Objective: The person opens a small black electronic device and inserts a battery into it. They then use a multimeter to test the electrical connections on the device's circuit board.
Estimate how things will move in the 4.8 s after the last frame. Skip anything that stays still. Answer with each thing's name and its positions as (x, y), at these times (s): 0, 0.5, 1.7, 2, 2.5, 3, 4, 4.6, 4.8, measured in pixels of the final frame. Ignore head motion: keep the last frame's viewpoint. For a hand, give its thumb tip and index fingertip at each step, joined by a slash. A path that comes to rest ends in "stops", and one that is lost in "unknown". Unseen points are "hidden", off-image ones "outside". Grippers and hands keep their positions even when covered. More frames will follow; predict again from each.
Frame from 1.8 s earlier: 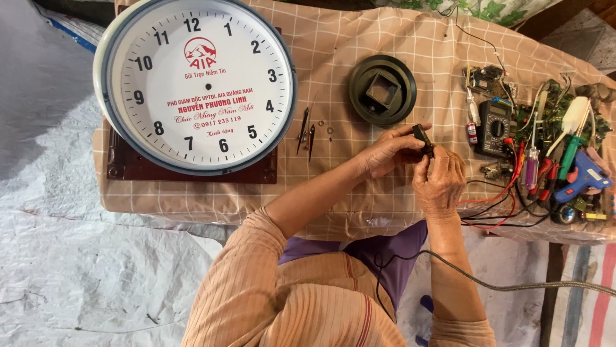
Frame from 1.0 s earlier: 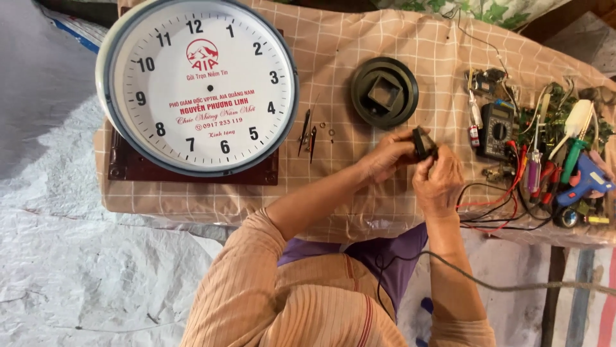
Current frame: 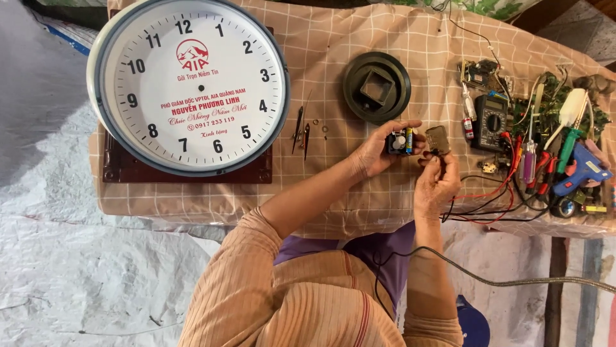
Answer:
small black clock movement with battery: (400, 142) (395, 134) (370, 166) (360, 166) (314, 158) (342, 158) (360, 149) (351, 147) (351, 148)
translucent dark plastic cover: (437, 140) (436, 140) (422, 135) stops
small white plastic gear: (399, 142) (393, 134) (367, 167) (358, 168) (311, 160) (339, 159) (360, 149) hidden hidden
tiny translucent plastic gear: hidden hidden hidden (383, 152) (367, 142) (379, 144) hidden hidden hidden
left hand: (404, 124)/(421, 123) (402, 113)/(415, 114) (373, 144)/(392, 145) (364, 145)/(380, 144) (310, 134)/(325, 138) (340, 134)/(358, 141) (349, 135)/(352, 133) (346, 136)/(351, 130) (343, 136)/(350, 130)
right hand: (437, 160)/(436, 154) (435, 160)/(434, 156) (390, 156)/(391, 155) (388, 153)/(390, 151) (366, 148)/(362, 145) (390, 144)/(391, 140) (374, 157)/(375, 143) (351, 151)/(357, 143) (354, 151)/(357, 143)

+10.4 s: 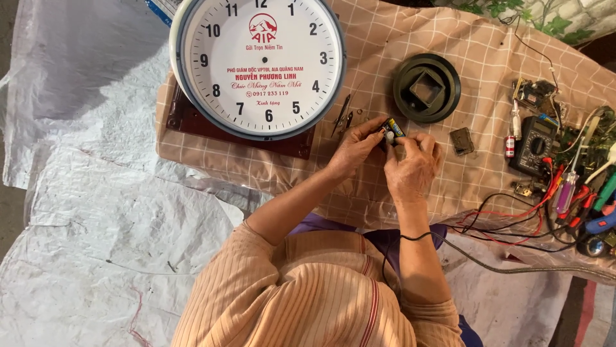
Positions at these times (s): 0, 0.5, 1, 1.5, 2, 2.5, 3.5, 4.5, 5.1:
small black clock movement with battery: (391, 133) (388, 134) (388, 140) stops
small white plastic gear: (390, 136) (389, 137) (388, 138) (386, 139) (389, 141) (391, 143) (396, 148) (418, 146) (418, 138)
left hand: (383, 132)/(387, 116) (394, 136)/(391, 120) (391, 137)/(391, 125) (392, 137)/(392, 126) (388, 134)/(393, 126) stops
right hand: (388, 146)/(398, 143) (389, 151)/(397, 147) (400, 152)/(398, 151) (424, 147)/(427, 148) (395, 146)/(400, 142) (388, 150)/(396, 143) (397, 150)/(401, 144) (420, 150)/(425, 146) (410, 146)/(414, 142)

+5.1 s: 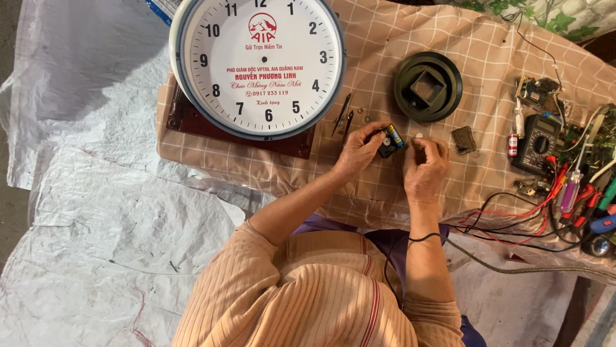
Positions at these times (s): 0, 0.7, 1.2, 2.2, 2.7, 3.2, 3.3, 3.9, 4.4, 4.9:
left hand: (385, 134)/(393, 125) (386, 133)/(394, 124) (385, 132)/(392, 121) (391, 143)/(395, 128) (394, 166)/(398, 126) (392, 159)/(394, 126) (391, 159)/(394, 126) (392, 162)/(394, 129) (391, 158)/(392, 126) (395, 157)/(395, 126)
right hand: (411, 145)/(415, 141) (389, 144)/(394, 144) (398, 146)/(399, 147) (413, 168)/(424, 163) (520, 207)/(521, 205) (566, 210)/(574, 209) (564, 199)/(573, 197) (544, 144)/(551, 138) stops

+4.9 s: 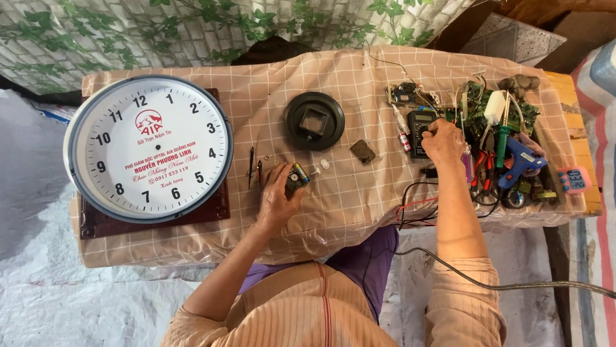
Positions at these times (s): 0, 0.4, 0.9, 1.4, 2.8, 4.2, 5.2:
small black clock movement with battery: (295, 177) (295, 176) (295, 177) (296, 176) (322, 186) (343, 171) (344, 164)
red multimeter test probe: hidden hidden hidden hidden (456, 153) (389, 173) (359, 172)
left hand: (302, 189)/(292, 162) (301, 189)/(291, 164) (302, 188)/(292, 164) (301, 189)/(292, 164) (325, 199)/(320, 170) (346, 184)/(339, 149) (342, 177)/(337, 141)
right hand: (425, 134)/(430, 129) (426, 134)/(429, 129) (425, 134)/(429, 129) (424, 134)/(427, 129) (452, 164)/(459, 163) (398, 184)/(399, 179) (369, 184)/(371, 179)

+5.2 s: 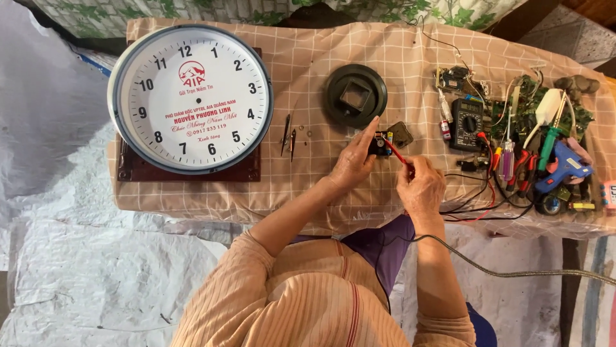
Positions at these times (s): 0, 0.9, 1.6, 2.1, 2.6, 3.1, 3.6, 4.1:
red multimeter test probe: (396, 153) (392, 152) (389, 150) (388, 152) (390, 157) (389, 158) (391, 160) (389, 164)
left hand: (377, 157)/(379, 117) (376, 158)/(374, 118) (385, 168)/(396, 153) (390, 162)/(397, 152) (391, 160)/(396, 152) (390, 162)/(396, 152) (390, 166)/(396, 159) (389, 167)/(392, 162)
right hand: (404, 167)/(407, 162) (401, 166)/(402, 161) (397, 166)/(399, 161) (396, 171)/(395, 156) (407, 175)/(408, 173) (401, 172)/(404, 168) (402, 176)/(404, 175) (402, 180)/(402, 175)

